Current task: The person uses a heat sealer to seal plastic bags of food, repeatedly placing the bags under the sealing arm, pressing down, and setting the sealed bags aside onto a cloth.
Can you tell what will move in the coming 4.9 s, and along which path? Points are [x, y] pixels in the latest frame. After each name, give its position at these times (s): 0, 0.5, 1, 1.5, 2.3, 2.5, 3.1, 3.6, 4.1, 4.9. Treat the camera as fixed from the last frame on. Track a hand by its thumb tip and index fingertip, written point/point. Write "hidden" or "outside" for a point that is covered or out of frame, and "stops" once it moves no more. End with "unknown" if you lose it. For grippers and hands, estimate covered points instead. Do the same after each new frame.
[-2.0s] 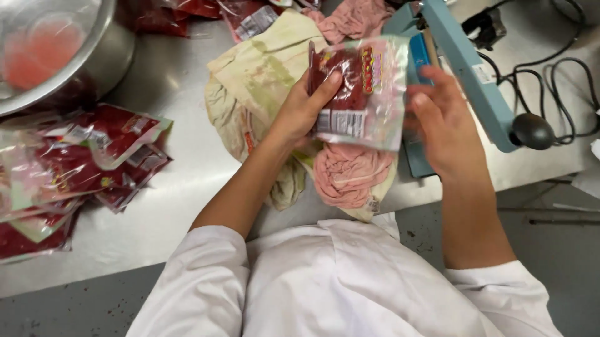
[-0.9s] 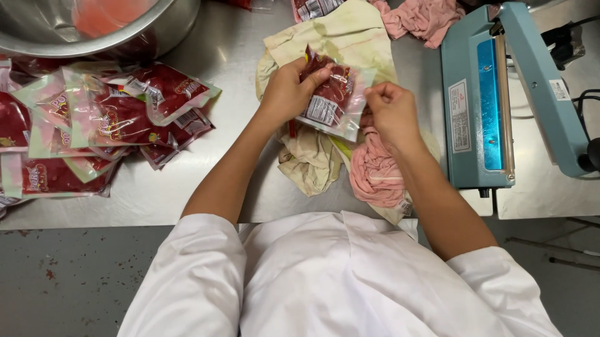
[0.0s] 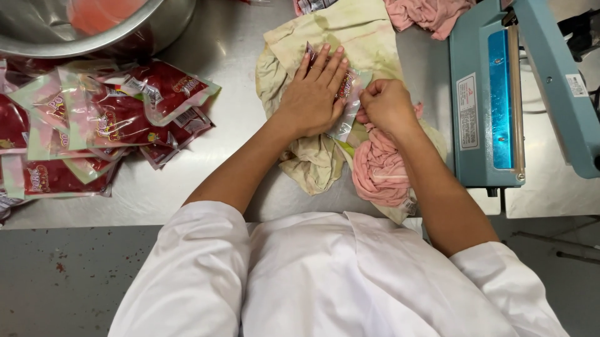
plastic pouch of red pork: [337, 95] [337, 96] [332, 91] [335, 64] [341, 103] [344, 103] [347, 105] [349, 107] [351, 107] [353, 117]
left hand: [348, 99]/[348, 60] [354, 111]/[350, 64] [326, 79]/[323, 36] [316, 73]/[313, 70] [350, 110]/[337, 103] [350, 112]/[338, 104] [343, 99]/[338, 98] [349, 95]/[347, 101] [326, 88]/[330, 93] [324, 102]/[330, 99]
right hand: [361, 93]/[363, 101] [361, 94]/[362, 103] [363, 81]/[366, 92] [377, 76]/[372, 57] [356, 102]/[354, 96] [356, 101]/[356, 97] [354, 96]/[357, 98] [361, 96]/[360, 100] [373, 95]/[368, 101] [373, 117]/[372, 114]

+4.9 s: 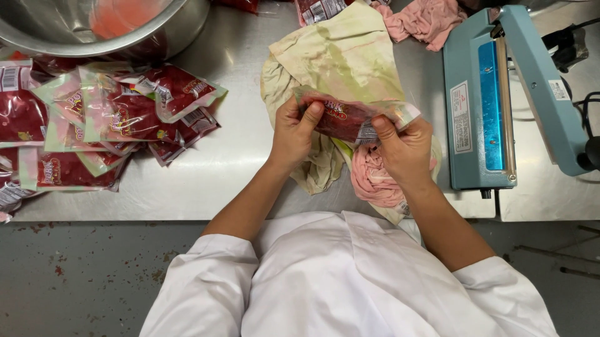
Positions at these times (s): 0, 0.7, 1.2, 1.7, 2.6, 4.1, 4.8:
plastic pouch of red pork: [351, 116] [357, 114] [360, 116] [366, 119] [396, 158] [392, 141] [396, 145]
left hand: [324, 102]/[329, 99] [322, 102]/[328, 106] [326, 101]/[332, 105] [337, 102]/[343, 108] [374, 152]/[387, 144] [378, 138]/[384, 130] [388, 144]/[386, 133]
right hand: [369, 117]/[369, 114] [401, 105]/[394, 131] [390, 107]/[387, 105] [403, 108]/[407, 84] [461, 158]/[440, 158] [482, 194]/[475, 198] [467, 204]/[462, 202]

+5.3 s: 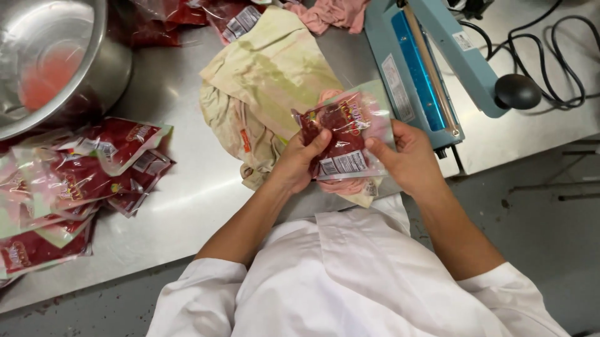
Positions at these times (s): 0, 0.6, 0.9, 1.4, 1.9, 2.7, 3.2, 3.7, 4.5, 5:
plastic pouch of red pork: [345, 131] [324, 124] [289, 96] [290, 99] [290, 98] [270, 86] [269, 86] [273, 90] [231, 119] [242, 114]
pink rag: [343, 183] [343, 183] [343, 183] [343, 183] [343, 183] [343, 183] [343, 183] [338, 141] [284, 155] [298, 147]
left hand: [335, 129]/[335, 126] [305, 113]/[308, 116] [260, 77]/[227, 56] [296, 111]/[289, 83] [283, 100]/[263, 62] [231, 76]/[236, 73] [220, 77]/[234, 84] [229, 85]/[240, 89] [220, 104]/[219, 111] [226, 110]/[235, 102]
right hand: [360, 141]/[366, 133] [338, 108]/[341, 105] [305, 84]/[314, 89] [316, 85]/[316, 95] [308, 90]/[318, 97] [342, 105]/[344, 99] [304, 62]/[303, 64] [341, 95]/[348, 91] [238, 137]/[200, 77] [275, 94]/[270, 85]

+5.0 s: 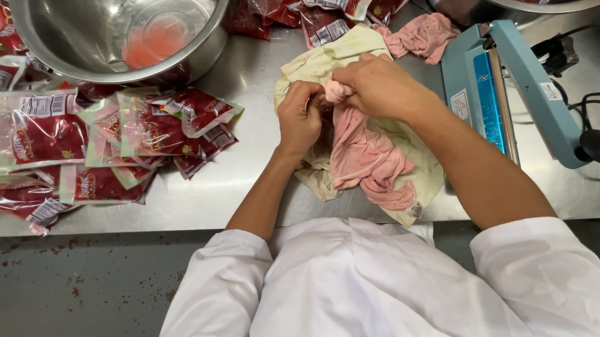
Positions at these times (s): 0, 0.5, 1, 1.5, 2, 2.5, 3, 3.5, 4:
plastic pouch of red pork: [324, 110] [349, 103] [341, 100] [451, 175] [476, 106] [478, 107] [474, 109] [468, 111] [467, 115]
pink rag: [366, 153] [382, 151] [389, 147] [395, 112] stops
teal heat sealer arm with black knob: [540, 91] [540, 91] [540, 91] [540, 91] [540, 91] [540, 91] [526, 98] [516, 102] [518, 106]
left hand: [311, 103]/[323, 98] [317, 97]/[320, 98] [315, 84]/[317, 87] [435, 173]/[434, 165] [489, 95]/[462, 97] [496, 99]/[436, 98] [489, 107]/[436, 104] [470, 101]/[439, 108] [440, 96]/[442, 117]
right hand: [355, 101]/[354, 91] [398, 96]/[404, 82] [352, 82]/[356, 87] [496, 175]/[490, 186] [514, 111]/[533, 123] [516, 101]/[520, 109] [562, 148]/[561, 135] [542, 159]/[541, 147] [547, 161]/[544, 147]

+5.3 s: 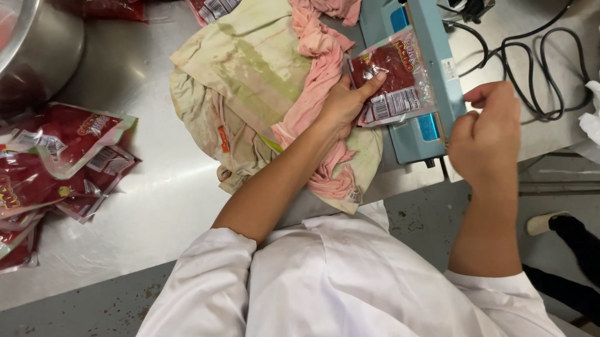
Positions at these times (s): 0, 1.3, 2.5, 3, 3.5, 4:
plastic pouch of red pork: [391, 79] [394, 79] [264, 95] [257, 95] stops
teal heat sealer arm with black knob: [440, 66] [442, 64] [459, 52] stops
left hand: [383, 73]/[375, 75] [387, 72]/[380, 72] [240, 85]/[231, 79] [258, 88]/[249, 53] stops
right hand: [477, 119]/[473, 101] [480, 116]/[474, 100] [306, 85]/[307, 95] [278, 91]/[286, 102] stops

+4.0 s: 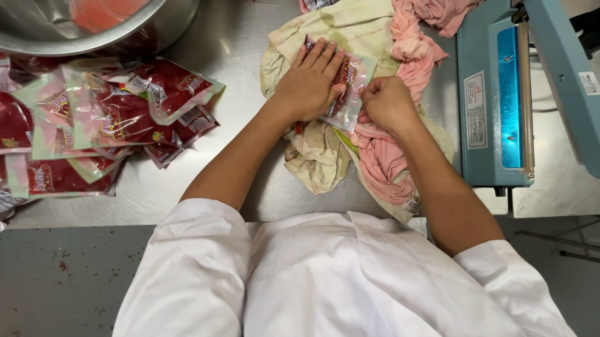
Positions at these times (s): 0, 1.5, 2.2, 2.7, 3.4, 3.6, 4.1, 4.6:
plastic pouch of red pork: [339, 86] [344, 85] [343, 113] [332, 118] [328, 123] [325, 127] [325, 128] [337, 133]
left hand: [346, 83]/[342, 49] [347, 89]/[346, 42] [327, 87]/[333, 86] [333, 117]/[328, 106] [333, 135]/[329, 108] [334, 132]/[330, 116] [328, 128]/[327, 117] [323, 148]/[329, 125]
right hand: [361, 89]/[362, 101] [361, 85]/[362, 93] [366, 104]/[369, 100] [347, 125]/[351, 108] [336, 136]/[340, 117] [336, 137]/[337, 122] [340, 132]/[339, 117] [368, 158]/[376, 125]

